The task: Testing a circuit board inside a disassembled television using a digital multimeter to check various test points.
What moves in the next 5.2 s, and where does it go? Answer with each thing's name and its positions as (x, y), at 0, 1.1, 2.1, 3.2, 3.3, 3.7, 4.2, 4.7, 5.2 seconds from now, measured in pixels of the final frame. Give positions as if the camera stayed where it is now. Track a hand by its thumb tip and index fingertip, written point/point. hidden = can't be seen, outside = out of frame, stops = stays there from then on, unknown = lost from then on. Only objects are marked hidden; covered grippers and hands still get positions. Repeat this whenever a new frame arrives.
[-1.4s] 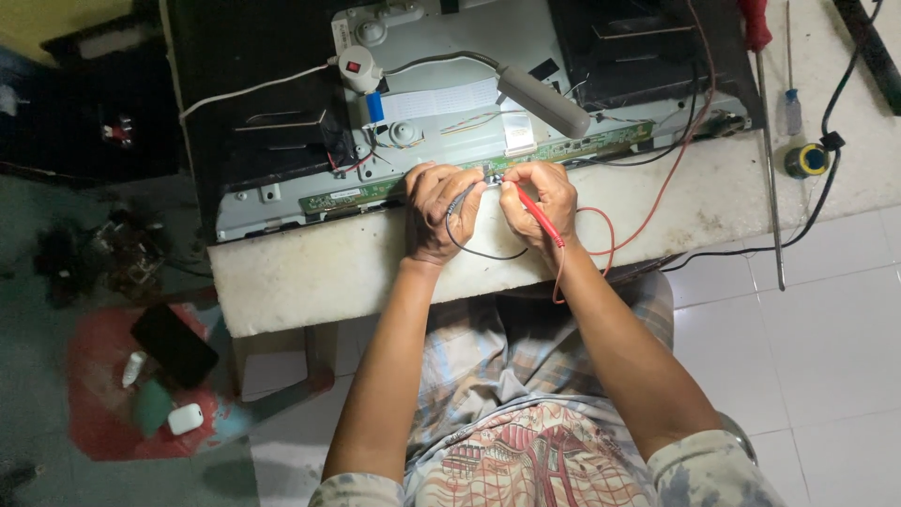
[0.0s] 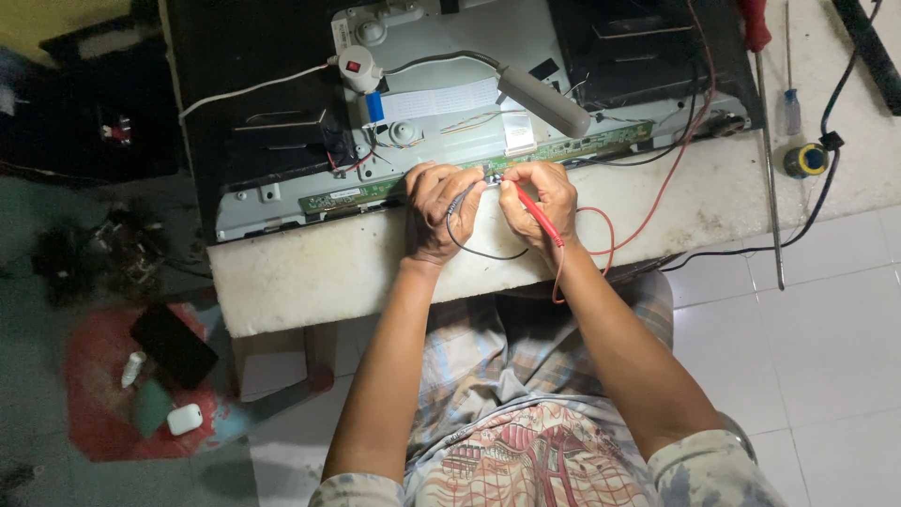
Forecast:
red multimeter probe: (538, 214) (538, 214) (538, 214) (540, 214) (544, 213) (529, 222) (522, 221) stops
black multimeter probe: (463, 196) (464, 195) (463, 194) (455, 196) (446, 196) (439, 207) stops
left hand: (484, 183)/(481, 177) (484, 182)/(481, 176) (485, 182)/(480, 178) (481, 181)/(476, 175) (469, 180)/(465, 174) (461, 187)/(455, 183) (470, 189)/(463, 184) stops

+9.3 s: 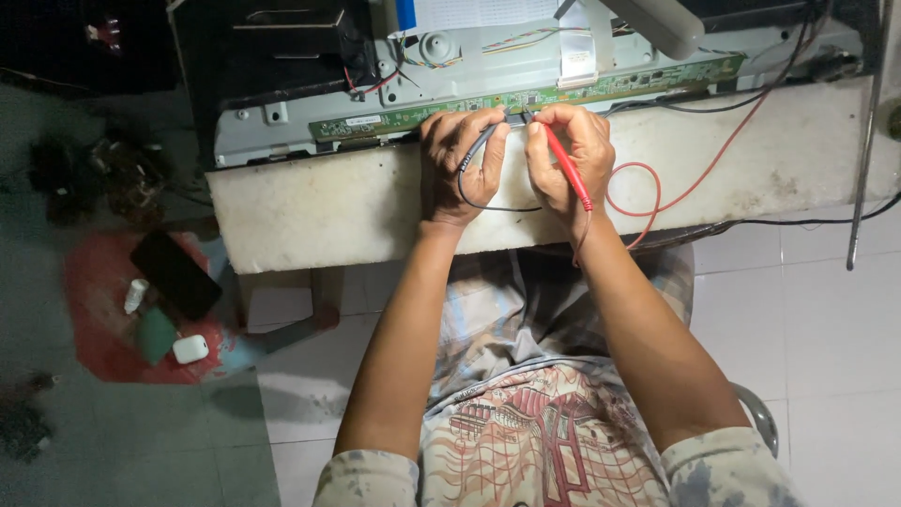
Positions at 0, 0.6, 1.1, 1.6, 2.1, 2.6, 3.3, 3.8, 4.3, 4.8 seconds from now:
red multimeter probe: (567, 166) (567, 170) (573, 170) (571, 168) (606, 157) (588, 159) stops
black multimeter probe: (477, 145) (475, 144) (462, 144) (436, 137) stops
left hand: (507, 124)/(502, 118) (502, 125)/(497, 117) (482, 123)/(479, 114) (450, 119)/(447, 113) (454, 112)/(452, 110) stops
right hand: (535, 125)/(540, 123) (534, 128)/(538, 124) (542, 128)/(544, 123) (542, 128)/(543, 125) (588, 104)/(593, 96) (562, 108)/(569, 101) (555, 110)/(559, 103) stops

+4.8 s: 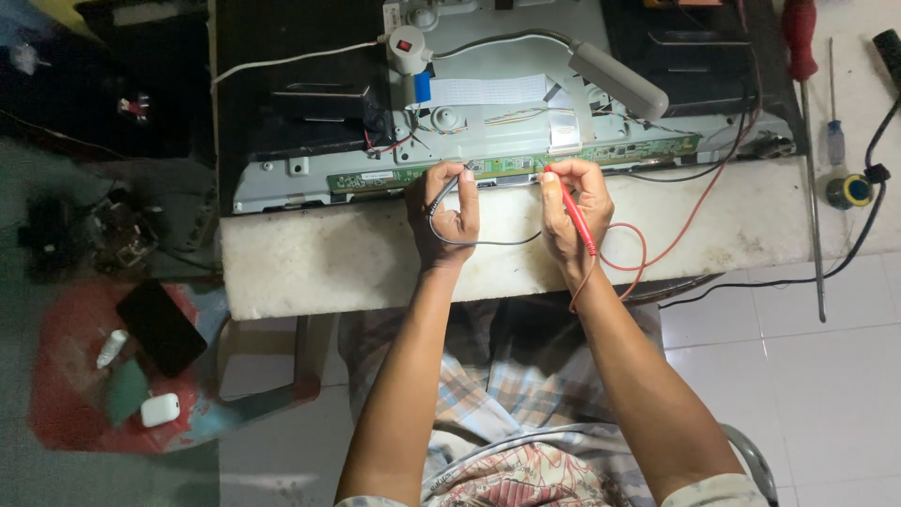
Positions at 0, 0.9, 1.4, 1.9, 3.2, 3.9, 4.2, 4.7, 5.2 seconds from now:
red multimeter probe: (576, 214) (575, 215) (575, 214) (574, 214) (574, 216) (559, 246) (540, 250) (540, 250) (592, 203)
black multimeter probe: (446, 192) (446, 191) (446, 190) (449, 191) (471, 193) stops
left hand: (463, 168)/(462, 169) (463, 169)/(461, 170) (463, 167)/(463, 170) (467, 171)/(467, 171) (494, 177)/(492, 166) stops
right hand: (548, 171)/(551, 167) (547, 171)/(550, 167) (547, 171)/(550, 168) (545, 173)/(549, 170) (551, 180)/(560, 178) (564, 219)/(551, 209) (561, 220)/(553, 213) (553, 242)/(529, 224) (568, 174)/(577, 174)

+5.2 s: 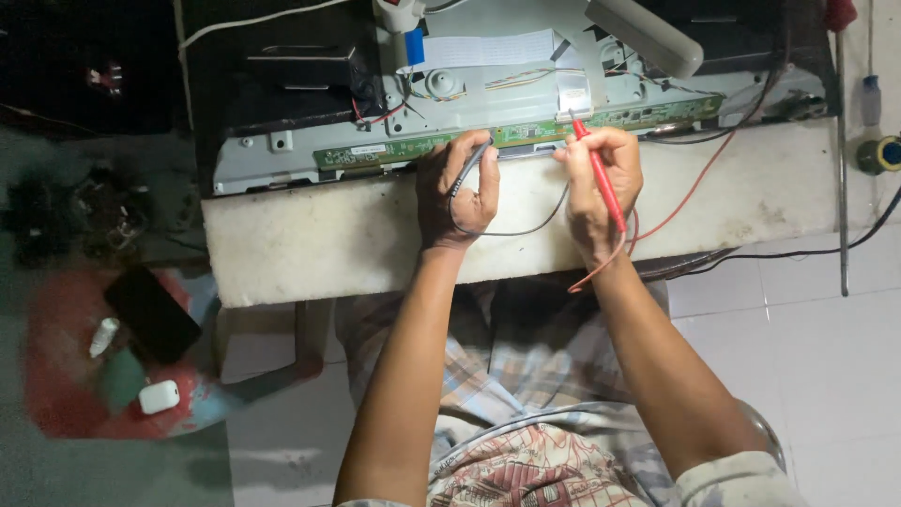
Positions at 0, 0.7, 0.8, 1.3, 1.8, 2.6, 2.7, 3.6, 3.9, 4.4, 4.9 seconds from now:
red multimeter probe: (601, 177) (579, 190) stops
black multimeter probe: (469, 166) (475, 174) (475, 174) (489, 175) stops
left hand: (492, 150)/(487, 136) (498, 156)/(493, 151) (499, 158)/(494, 150) (513, 163)/(510, 155) stops
right hand: (575, 145)/(584, 145) (549, 161)/(544, 151) (544, 165)/(540, 161) (549, 162)/(545, 158) (548, 162)/(545, 157) stops

